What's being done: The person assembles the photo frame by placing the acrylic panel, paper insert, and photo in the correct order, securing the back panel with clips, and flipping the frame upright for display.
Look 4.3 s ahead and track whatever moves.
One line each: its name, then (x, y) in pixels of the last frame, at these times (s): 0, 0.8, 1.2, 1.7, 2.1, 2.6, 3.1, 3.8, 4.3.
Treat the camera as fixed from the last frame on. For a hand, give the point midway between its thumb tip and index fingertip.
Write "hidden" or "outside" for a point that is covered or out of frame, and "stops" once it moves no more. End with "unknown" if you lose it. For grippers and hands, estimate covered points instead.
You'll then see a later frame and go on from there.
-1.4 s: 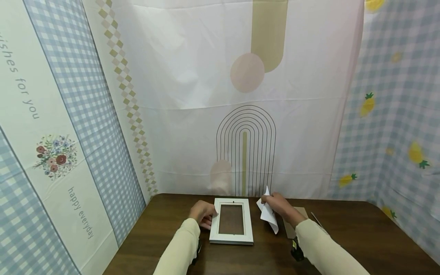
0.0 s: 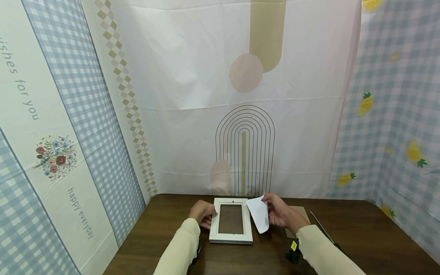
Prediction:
white photo sheet: (258, 213) (248, 217) (248, 215) (249, 216) (249, 216) (250, 216) (248, 216) (245, 215) (243, 216)
right hand: (261, 202) (256, 205) (255, 207) (255, 210) (255, 211) (256, 211) (256, 212) (255, 214) (254, 217)

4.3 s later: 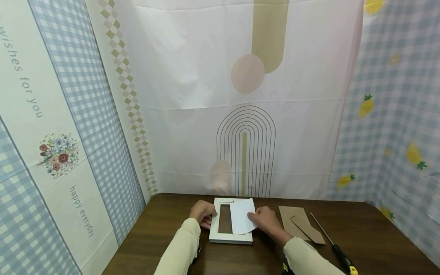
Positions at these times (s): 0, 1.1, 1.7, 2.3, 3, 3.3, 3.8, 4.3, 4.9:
white photo sheet: (243, 216) (236, 218) (234, 218) (232, 218) stops
right hand: (254, 217) (248, 220) (245, 222) (244, 222) stops

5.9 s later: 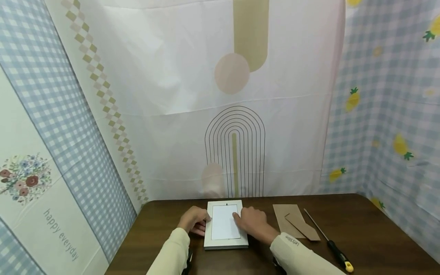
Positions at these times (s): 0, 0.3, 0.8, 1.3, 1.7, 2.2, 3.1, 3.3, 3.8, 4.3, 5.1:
right hand: (241, 218) (244, 216) (249, 216) (253, 213) (256, 213) (262, 211) (276, 212) (279, 213) (284, 217) stops

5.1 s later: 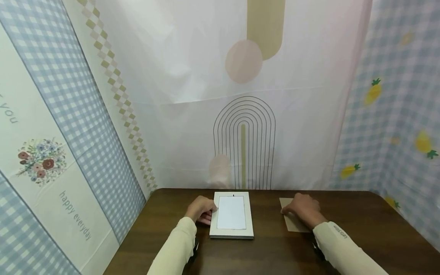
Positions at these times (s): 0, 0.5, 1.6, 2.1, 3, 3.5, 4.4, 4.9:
brown frame back panel: (298, 215) (296, 217) (296, 217) (296, 218) (295, 217) (289, 216) (282, 216) (279, 217)
right hand: (291, 211) (288, 212) (288, 214) (288, 215) (286, 214) (282, 211) (277, 207) (275, 208)

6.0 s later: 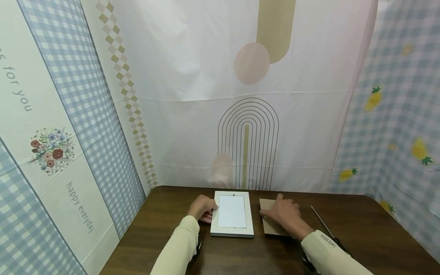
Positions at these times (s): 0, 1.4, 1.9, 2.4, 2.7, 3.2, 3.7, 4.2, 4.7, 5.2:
brown frame back panel: (277, 217) (271, 217) (269, 218) (265, 217) (263, 217) (262, 217) (261, 215) (256, 216) (252, 216) (250, 212)
right hand: (271, 208) (265, 208) (262, 207) (261, 208) (258, 208) (257, 209) (256, 208) (251, 207) (248, 207) (246, 204)

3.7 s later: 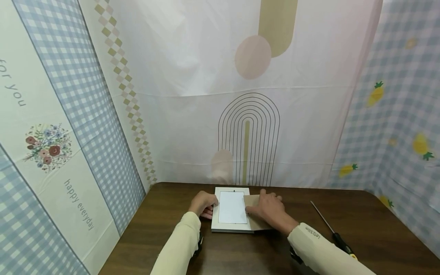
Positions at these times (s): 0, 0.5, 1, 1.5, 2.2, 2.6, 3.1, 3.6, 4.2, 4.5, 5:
brown frame back panel: (262, 212) (257, 212) (253, 212) (251, 209) (246, 208) (244, 208) (241, 208) (239, 208) (236, 209) stops
right hand: (257, 204) (252, 204) (249, 204) (247, 200) (243, 198) (241, 199) (239, 201) (236, 201) (233, 202) stops

